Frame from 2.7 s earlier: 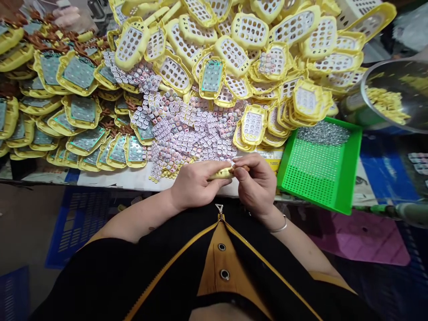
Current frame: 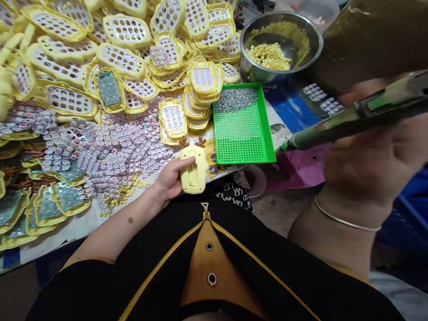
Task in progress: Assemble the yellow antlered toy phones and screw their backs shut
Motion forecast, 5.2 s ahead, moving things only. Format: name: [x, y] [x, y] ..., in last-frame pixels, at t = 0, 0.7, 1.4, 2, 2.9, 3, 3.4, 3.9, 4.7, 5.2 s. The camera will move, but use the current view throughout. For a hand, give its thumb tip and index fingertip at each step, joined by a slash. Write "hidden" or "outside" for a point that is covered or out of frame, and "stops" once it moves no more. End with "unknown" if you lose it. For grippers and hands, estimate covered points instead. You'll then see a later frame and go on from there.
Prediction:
yellow antlered toy phone: [193, 169] [200, 162] [200, 162] [199, 166] stops
electric screwdriver: [314, 134] [331, 108] [323, 106] [317, 139] [307, 130] [305, 129] [310, 95] [307, 95] [287, 117] [294, 121]
left hand: [196, 159]/[200, 155] [205, 153]/[204, 148] [205, 154]/[204, 149] [206, 160]/[206, 152] stops

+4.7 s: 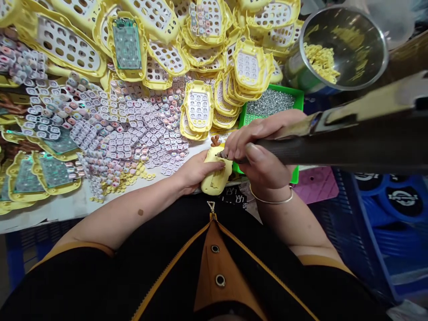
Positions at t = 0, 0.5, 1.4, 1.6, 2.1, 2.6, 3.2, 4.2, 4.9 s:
yellow antlered toy phone: [216, 170] [216, 172] [216, 159] [215, 160] [215, 160] [216, 160] [219, 162] stops
electric screwdriver: [334, 138] [353, 147] [383, 110] [390, 133] [385, 206] [364, 217] [384, 175] [373, 185] [328, 255]
left hand: [230, 166]/[227, 156] [230, 165]/[229, 157] [221, 148]/[219, 141] [220, 148]/[218, 140] [221, 149]/[217, 137] [222, 149]/[219, 140] [228, 152]/[223, 144] stops
right hand: [236, 149]/[241, 133] [243, 162]/[251, 144] [280, 124]/[287, 111] [310, 135]/[330, 116] [290, 204]/[306, 192] [258, 203]/[275, 199] [326, 174]/[349, 157] [328, 180]/[350, 163] [224, 215]/[234, 223]

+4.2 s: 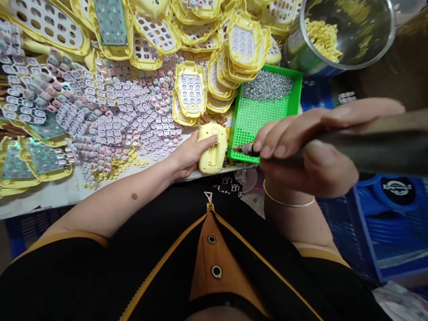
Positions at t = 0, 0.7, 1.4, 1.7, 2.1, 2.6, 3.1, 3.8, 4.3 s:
yellow antlered toy phone: [212, 148] [212, 147] [218, 159] [204, 175] [158, 179] [158, 175] [81, 202] hidden hidden
electric screwdriver: [351, 147] [307, 213] [371, 218] [311, 179] stops
yellow antlered back shell with circuit board: [47, 159] [47, 159] [47, 159] [47, 159] [47, 159] [47, 159] [47, 159] [48, 162] outside
left hand: [219, 137]/[217, 131] [218, 139]/[216, 133] [220, 168]/[215, 151] [204, 184]/[210, 162] [134, 188]/[177, 151] [151, 190]/[162, 161] [53, 214]/[77, 179] [64, 165]/[16, 151] outside
right hand: [308, 148]/[330, 127] [209, 194]/[216, 199] [331, 223]/[364, 188] [293, 211]/[271, 157] [162, 211]/[164, 173] [155, 197]/[153, 165] [148, 190]/[152, 168] [132, 198]/[142, 188] [151, 164]/[152, 161]

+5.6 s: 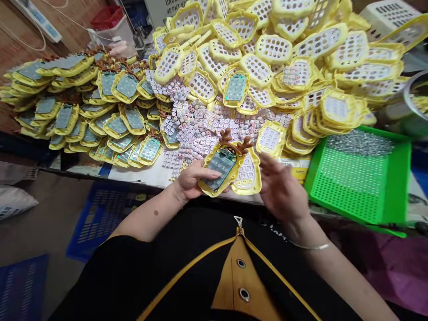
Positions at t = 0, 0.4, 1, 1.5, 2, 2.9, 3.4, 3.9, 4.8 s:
yellow antlered back shell with circuit board: [219, 169] [224, 170] [229, 151] [237, 155] [244, 160] [242, 171] [250, 169] [248, 183] [256, 174]
yellow front shell with keypad: [247, 172] [245, 176] [244, 156] [249, 158] [258, 163] [253, 169] [259, 164] [254, 179] [259, 168]
left hand: [221, 178]/[229, 168] [228, 177]/[228, 165] [237, 155]/[228, 135] [246, 160]/[237, 141] [248, 174]/[238, 143] [245, 175]/[237, 165] [249, 178]/[249, 164] [251, 194]/[253, 180] [250, 180]/[250, 175]
right hand: [281, 169]/[259, 154] [250, 177]/[234, 163] [232, 171]/[231, 151] [231, 175]/[231, 153] [240, 181]/[233, 161] [243, 182]/[238, 170] [252, 179]/[252, 164] [255, 184]/[262, 160] [258, 173]/[262, 172]

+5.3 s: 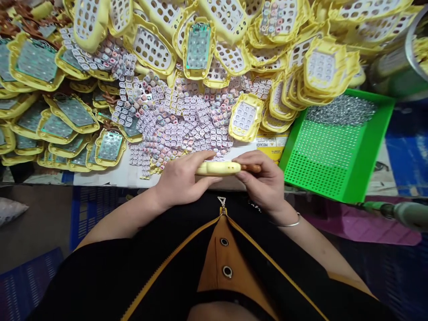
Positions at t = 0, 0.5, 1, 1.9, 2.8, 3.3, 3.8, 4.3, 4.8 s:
electric screwdriver: [407, 214] [407, 214] [407, 214] [407, 214] [407, 214] outside outside outside outside
yellow antlered back shell with circuit board: [219, 169] [225, 173] [221, 170] [199, 138] [247, 171] [261, 171] [263, 169] [261, 170] [259, 174]
yellow front shell with keypad: [219, 166] [225, 170] [220, 167] [203, 134] hidden hidden hidden hidden hidden
left hand: [217, 177]/[216, 157] [221, 181]/[222, 161] [209, 181]/[208, 167] [193, 136]/[204, 135] [264, 165]/[262, 156] [278, 168]/[275, 160] [281, 167]/[275, 160] [277, 170]/[272, 158] [275, 175]/[272, 162]
right hand: [235, 171]/[236, 165] [240, 176]/[244, 165] [238, 171]/[242, 161] [199, 167]/[204, 144] unknown

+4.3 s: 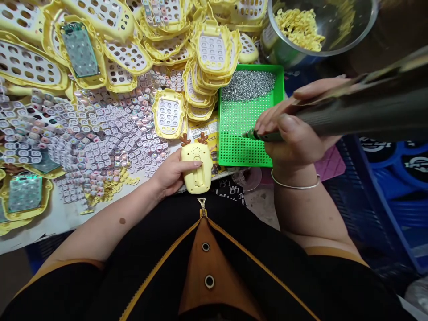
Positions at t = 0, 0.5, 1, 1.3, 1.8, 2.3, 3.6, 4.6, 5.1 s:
electric screwdriver: [348, 107] [316, 139] [311, 132] [321, 148] [340, 94] [337, 90] [293, 130] [367, 89] [353, 86]
yellow antlered back shell with circuit board: [197, 168] [196, 172] [196, 173] [196, 172] [197, 171] [197, 172] [196, 178] [198, 170] [197, 161]
left hand: [206, 164]/[205, 152] [205, 169]/[206, 155] [206, 171]/[207, 155] [206, 168]/[206, 156] [206, 167]/[207, 154] [204, 167]/[207, 157] [206, 171]/[205, 166] [203, 168]/[203, 152] [199, 152]/[197, 142]
right hand: [231, 141]/[231, 100] [257, 156]/[241, 96] [213, 161]/[200, 147] [239, 165]/[250, 146] [268, 113]/[281, 90] [253, 115]/[263, 98] [194, 176]/[205, 165] [270, 116]/[283, 94] [260, 113]/[269, 97]

